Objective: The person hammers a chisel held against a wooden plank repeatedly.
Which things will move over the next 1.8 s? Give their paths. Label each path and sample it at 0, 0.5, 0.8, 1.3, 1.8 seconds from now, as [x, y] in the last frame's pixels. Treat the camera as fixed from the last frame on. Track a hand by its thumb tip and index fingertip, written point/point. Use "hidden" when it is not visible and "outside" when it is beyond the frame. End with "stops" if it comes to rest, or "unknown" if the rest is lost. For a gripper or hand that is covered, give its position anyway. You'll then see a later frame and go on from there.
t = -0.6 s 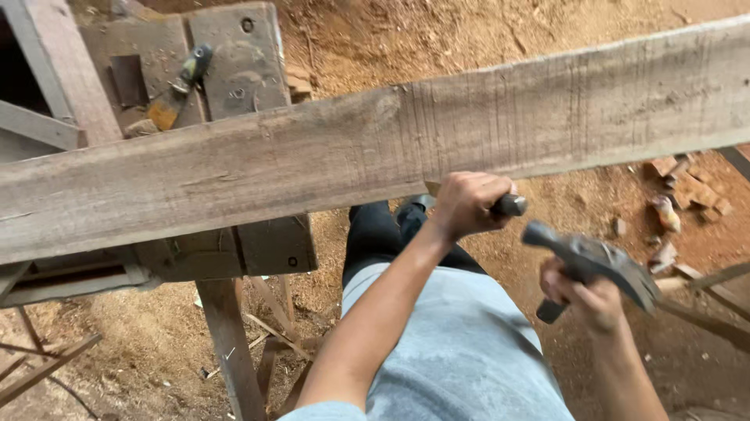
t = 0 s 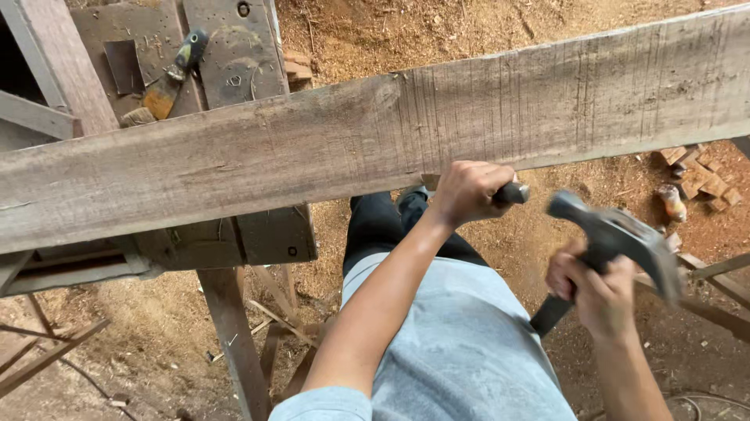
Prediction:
claw hammer with dark handle: [601, 248] [546, 248] [591, 299] [530, 266] [525, 286]
chisel with dark handle: [495, 191] [474, 188] [478, 200] [467, 196] [457, 208]
left hand: [508, 189]/[506, 187] [498, 196]/[494, 191] [507, 199]/[496, 193] [487, 205]/[482, 201] [483, 202]/[475, 197]
right hand: [561, 259]/[561, 268] [535, 266]/[533, 272] [552, 288]/[553, 302] [511, 279]/[514, 294] [505, 285]/[508, 291]

